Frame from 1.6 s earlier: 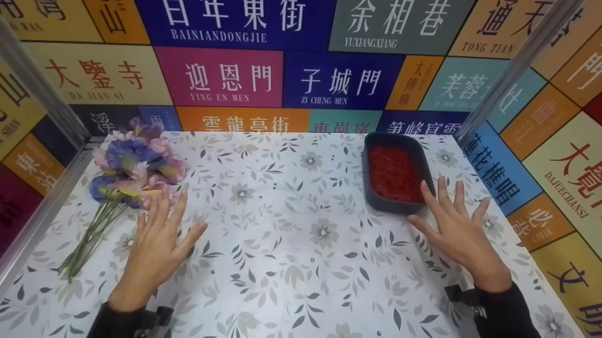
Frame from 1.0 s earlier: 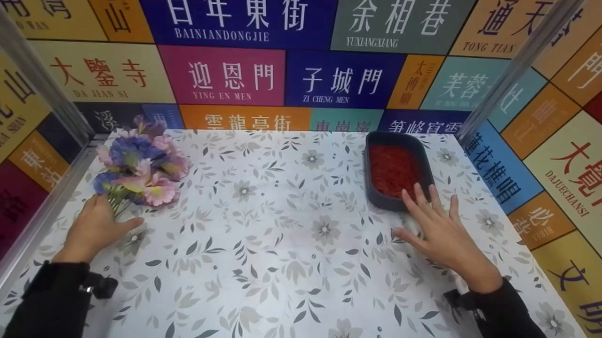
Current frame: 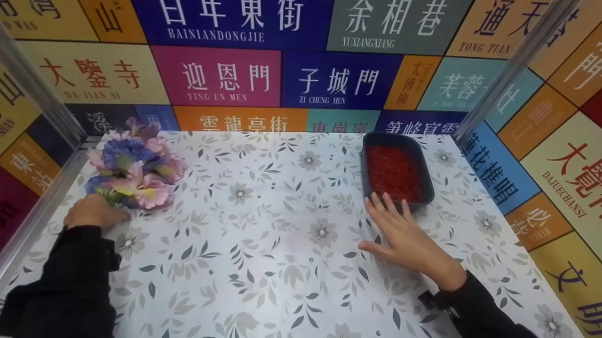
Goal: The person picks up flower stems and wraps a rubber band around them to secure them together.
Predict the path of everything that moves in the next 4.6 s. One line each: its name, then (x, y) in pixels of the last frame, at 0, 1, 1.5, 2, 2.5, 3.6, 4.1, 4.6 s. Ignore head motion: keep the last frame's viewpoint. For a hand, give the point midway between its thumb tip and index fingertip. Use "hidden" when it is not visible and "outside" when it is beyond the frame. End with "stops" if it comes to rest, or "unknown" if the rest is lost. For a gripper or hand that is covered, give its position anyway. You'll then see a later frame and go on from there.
bunch of pink and purple artificial flowers: (127, 182) (119, 179) (115, 177) (116, 173) (198, 182) (205, 191) stops
right hand: (368, 218) (355, 217) (347, 215) (328, 214) (295, 221) (313, 234) stops

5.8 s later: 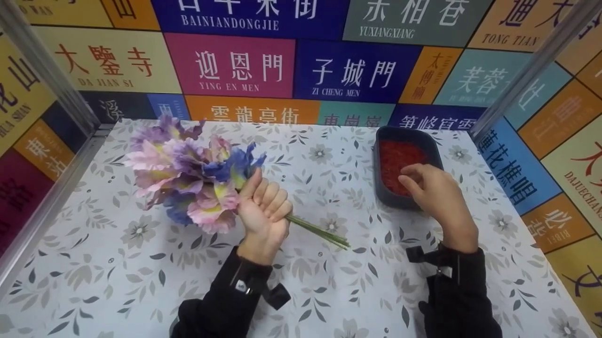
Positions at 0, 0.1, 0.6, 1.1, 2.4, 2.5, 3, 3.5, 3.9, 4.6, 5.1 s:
red rubber band: hidden hidden hidden hidden hidden hidden hidden (393, 177) (369, 203) (352, 222) (340, 220)
right hand: (407, 171) (406, 175) (406, 182) (401, 185) (406, 184) (407, 184) (413, 174) (401, 170) (383, 192) (364, 213) (348, 209)

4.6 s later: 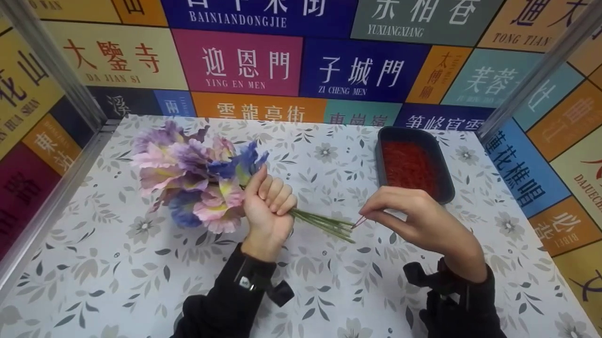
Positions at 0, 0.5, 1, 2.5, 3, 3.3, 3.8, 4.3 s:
bunch of pink and purple artificial flowers: (216, 184) (225, 185) (233, 187) (195, 181) (187, 181) (186, 180) (191, 181) (192, 181)
red rubber band: (358, 222) (346, 219) (335, 220) (289, 214) (282, 225) (281, 227) (293, 225) (299, 225)
right hand: (371, 213) (354, 208) (339, 207) (296, 222) (287, 239) (287, 247) (303, 238) (311, 237)

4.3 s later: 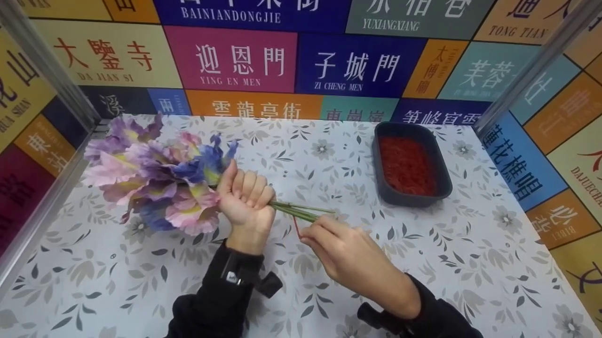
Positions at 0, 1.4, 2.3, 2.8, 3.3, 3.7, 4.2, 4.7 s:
bunch of pink and purple artificial flowers: (186, 180) (224, 176) (217, 178) (204, 182) (191, 181) (186, 181) (179, 178) (179, 177)
red rubber band: (295, 223) (325, 212) (313, 221) (305, 222) (290, 226) (287, 226) (289, 224) (304, 217)
left hand: (241, 174) (278, 182) (270, 182) (257, 178) (242, 175) (239, 175) (238, 175) (247, 179)
right hand: (308, 235) (338, 184) (313, 202) (300, 219) (289, 238) (290, 242) (294, 240) (325, 222)

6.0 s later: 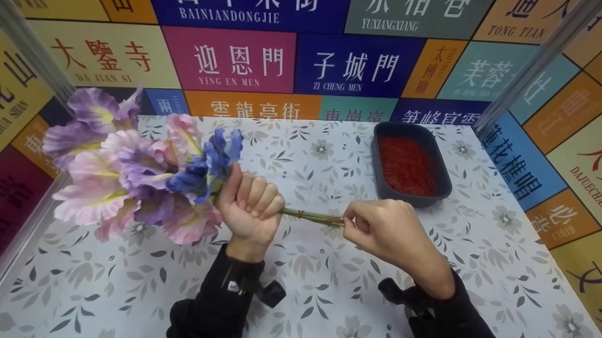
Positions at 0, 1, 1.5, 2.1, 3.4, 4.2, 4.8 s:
bunch of pink and purple artificial flowers: (177, 180) (175, 180) (179, 177) (194, 177) (213, 180) (206, 183) (204, 182)
red rubber band: (318, 219) (317, 218) (318, 220) (318, 225) (317, 233) (314, 227) (313, 225)
left hand: (245, 181) (239, 180) (242, 179) (251, 180) (266, 183) stops
right hand: (356, 218) (351, 214) (345, 217) (340, 218) (319, 219) (331, 192) (310, 210)

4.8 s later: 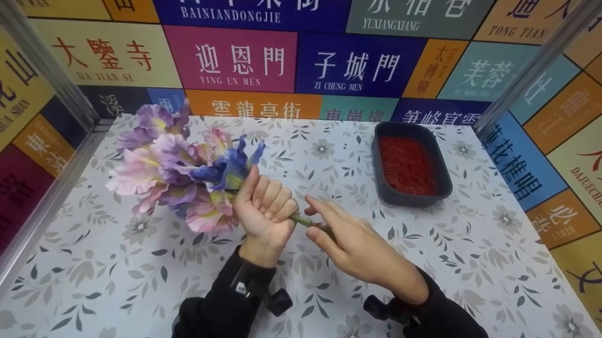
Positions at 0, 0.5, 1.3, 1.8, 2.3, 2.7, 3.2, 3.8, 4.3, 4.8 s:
bunch of pink and purple artificial flowers: (205, 180) (204, 179) (217, 181) (246, 154) (279, 130) (295, 130) (317, 139) (319, 145) (317, 160) (317, 169)
left hand: (263, 180) (261, 180) (270, 181) (291, 164) (315, 162) (316, 166) (324, 172) (324, 176) (321, 184) (322, 194)
right hand: (311, 209) (314, 231) (321, 233) (326, 220) (336, 205) (328, 212) (320, 223) (321, 226) (318, 229) (318, 233)

